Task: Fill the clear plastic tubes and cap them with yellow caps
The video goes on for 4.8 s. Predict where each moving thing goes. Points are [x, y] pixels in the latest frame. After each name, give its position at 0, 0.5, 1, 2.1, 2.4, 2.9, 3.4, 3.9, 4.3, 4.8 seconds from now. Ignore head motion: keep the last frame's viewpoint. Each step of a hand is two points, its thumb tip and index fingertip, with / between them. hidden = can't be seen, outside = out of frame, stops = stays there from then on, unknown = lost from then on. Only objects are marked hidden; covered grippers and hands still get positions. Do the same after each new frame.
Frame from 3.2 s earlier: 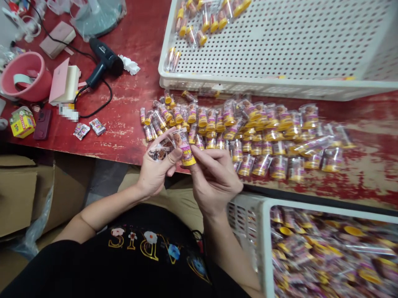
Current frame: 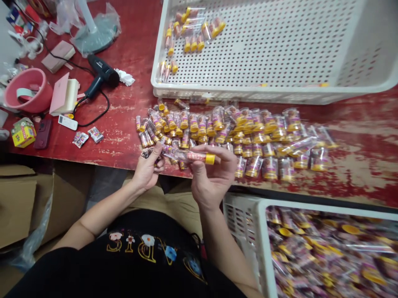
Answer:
bunch of printed plastic label sleeves: [148, 152] [151, 151] [149, 153] [155, 158] [154, 162] [147, 156] [129, 145] [130, 134] [132, 142] [143, 148]
clear tube with yellow cap: [199, 157] [187, 164] [184, 154] [176, 158] [173, 158] [163, 150] hidden hidden hidden hidden
clear tube with yellow cap: hidden hidden hidden hidden hidden hidden hidden [157, 128] [171, 145] [179, 161]
left hand: [166, 144]/[156, 154] [170, 142]/[167, 149] [167, 144]/[161, 149] [180, 156]/[168, 162] [175, 157]/[168, 164] [162, 147]/[159, 156] [138, 137]/[138, 136] [139, 123]/[138, 121] [145, 130]/[143, 126] [155, 136]/[155, 133]
right hand: [194, 162]/[205, 149] [187, 171]/[199, 160] [178, 153]/[179, 152] [183, 169]/[185, 154] [183, 164]/[183, 160] [175, 153]/[173, 149] [175, 66]/[176, 73] [143, 125]/[150, 124] [163, 145]/[165, 134] [174, 164]/[174, 156]

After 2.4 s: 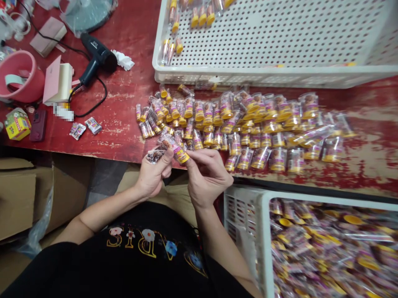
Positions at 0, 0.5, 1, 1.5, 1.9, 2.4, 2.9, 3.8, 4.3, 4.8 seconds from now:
bunch of printed plastic label sleeves: [155, 155] [147, 149] [128, 136] [128, 125] [131, 133] [143, 140] [144, 143] [147, 140] [130, 128] [132, 122]
clear tube with yellow cap: [176, 150] [165, 141] hidden hidden hidden hidden hidden hidden hidden hidden
clear tube with yellow cap: hidden hidden hidden [158, 117] [173, 136] [182, 154] [177, 147] [168, 138] hidden hidden
left hand: [178, 149]/[170, 156] [164, 139]/[160, 147] [137, 127]/[137, 126] [138, 112]/[137, 110] [145, 119]/[143, 115] [156, 126]/[156, 122] [167, 136]/[162, 134] [166, 134]/[157, 123] [143, 121]/[139, 118] [144, 115]/[140, 109]
right hand: [186, 157]/[186, 152] [177, 144]/[176, 140] [179, 43]/[180, 53] [143, 114]/[150, 113] [165, 136]/[167, 123] [176, 156]/[177, 148] [182, 165]/[184, 143] [178, 147]/[175, 138] [189, 16]/[188, 20] unknown

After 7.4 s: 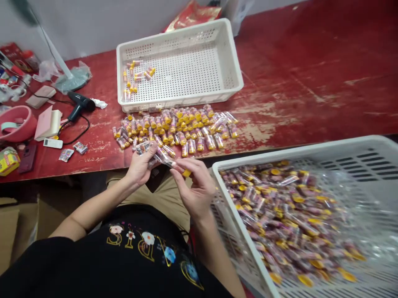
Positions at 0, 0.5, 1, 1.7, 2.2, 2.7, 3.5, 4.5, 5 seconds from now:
bunch of printed plastic label sleeves: [144, 149] [151, 150] [123, 161] [115, 150] [110, 142] [113, 145] [121, 149] stops
clear tube with yellow cap: [174, 166] [167, 152] [135, 155] [138, 126] hidden hidden hidden hidden hidden
clear tube with yellow cap: hidden hidden hidden hidden hidden [141, 136] [146, 151] [147, 149] [150, 150]
left hand: [159, 143]/[154, 145] [169, 150]/[162, 149] [137, 156]/[132, 157] [118, 142]/[119, 142] [118, 136]/[115, 137] [119, 134]/[120, 137] [127, 135]/[127, 148] [132, 140]/[130, 147] [131, 139]/[130, 146]
right hand: [172, 172]/[173, 163] [175, 164]/[174, 151] [144, 160]/[142, 156] [142, 122]/[142, 120] [124, 86]/[127, 90] [129, 137]/[134, 138] [141, 153]/[143, 140] [147, 153]/[149, 145] [150, 154]/[152, 147]

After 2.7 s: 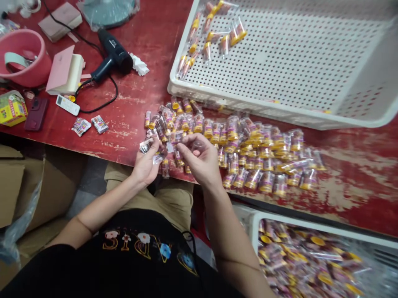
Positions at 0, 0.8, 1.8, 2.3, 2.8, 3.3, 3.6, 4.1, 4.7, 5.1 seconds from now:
bunch of printed plastic label sleeves: [147, 147] [157, 158] [155, 161] [155, 161] [167, 170] [170, 175] [165, 162] [149, 142] [151, 142] [154, 156]
clear tube with yellow cap: [194, 151] [194, 177] [195, 175] [201, 179] [193, 173] [192, 169] [191, 151] hidden hidden hidden
clear tube with yellow cap: hidden hidden hidden hidden hidden hidden hidden [212, 34] [190, 146] [202, 158]
left hand: [163, 136]/[159, 137] [175, 143]/[165, 158] [178, 153]/[170, 158] [179, 153]/[170, 157] [195, 172]/[182, 157] [197, 180]/[183, 154] [185, 155]/[180, 145] [169, 140]/[159, 134] [166, 131]/[162, 133] [179, 151]/[168, 155]
right hand: [175, 144]/[179, 147] [186, 178]/[195, 158] [193, 181]/[200, 170] [198, 185]/[206, 177] [195, 186]/[204, 174] [197, 180]/[201, 177] [200, 157]/[200, 154] [218, 15]/[211, 43] [170, 145]/[175, 146] [179, 158]/[182, 152]

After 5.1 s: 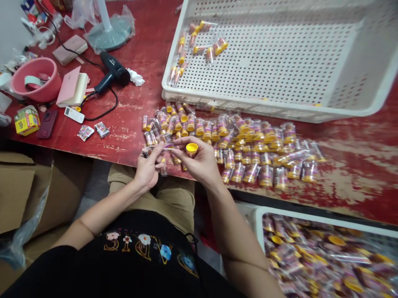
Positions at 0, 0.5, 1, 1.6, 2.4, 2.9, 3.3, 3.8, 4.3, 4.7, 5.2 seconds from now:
bunch of printed plastic label sleeves: [149, 151] [151, 150] [159, 153] [159, 157] [163, 161] [147, 148] [133, 135] [138, 144] [149, 154] [153, 155] [155, 153]
clear tube with yellow cap: [192, 150] [211, 148] [192, 166] [186, 166] [183, 154] hidden hidden hidden hidden hidden hidden
clear tube with yellow cap: hidden hidden hidden hidden hidden hidden hidden [173, 144] [185, 150] [199, 161] [183, 166]
left hand: [169, 143]/[161, 149] [172, 140]/[166, 145] [179, 144]/[174, 150] [182, 152]/[175, 160] [184, 157]/[180, 147] [160, 141]/[160, 137] [145, 128]/[145, 132] [149, 134]/[147, 133] [165, 142]/[156, 155] [171, 143]/[164, 155] [175, 148]/[166, 155]
right hand: [171, 151]/[174, 146] [211, 150]/[196, 142] [189, 175]/[195, 162] [189, 176]/[194, 163] [188, 164]/[192, 159] [194, 99]/[192, 95] unknown

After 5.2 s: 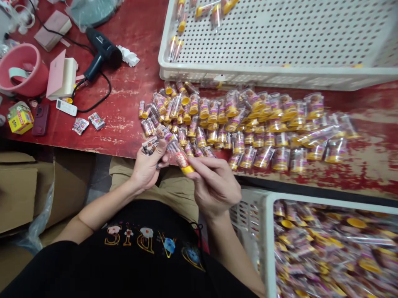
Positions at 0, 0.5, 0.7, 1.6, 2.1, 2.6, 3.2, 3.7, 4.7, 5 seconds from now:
bunch of printed plastic label sleeves: [150, 146] [143, 141] [143, 141] [150, 147] [148, 147] [149, 148] [157, 158] [158, 158] [134, 122] [138, 124]
clear tube with yellow cap: [181, 158] [192, 161] [183, 163] [186, 162] [184, 169] [184, 165] [180, 156] [176, 150] hidden hidden
clear tube with yellow cap: hidden hidden hidden hidden hidden hidden hidden hidden [193, 21] [169, 122]
left hand: [171, 139]/[163, 147] [158, 130]/[157, 134] [159, 130]/[158, 133] [165, 137]/[165, 143] [163, 138]/[165, 141] [168, 138]/[165, 147] [179, 152]/[175, 152] [178, 153]/[166, 134] [147, 115]/[143, 119] [152, 112]/[150, 117]
right hand: [187, 173]/[192, 161] [201, 169]/[199, 159] [193, 171]/[192, 161] [195, 174]/[198, 162] [195, 182]/[197, 169] [192, 181]/[194, 169] [186, 166]/[189, 153] [184, 161]/[186, 153] [176, 38]/[184, 39] [151, 124]/[160, 125]

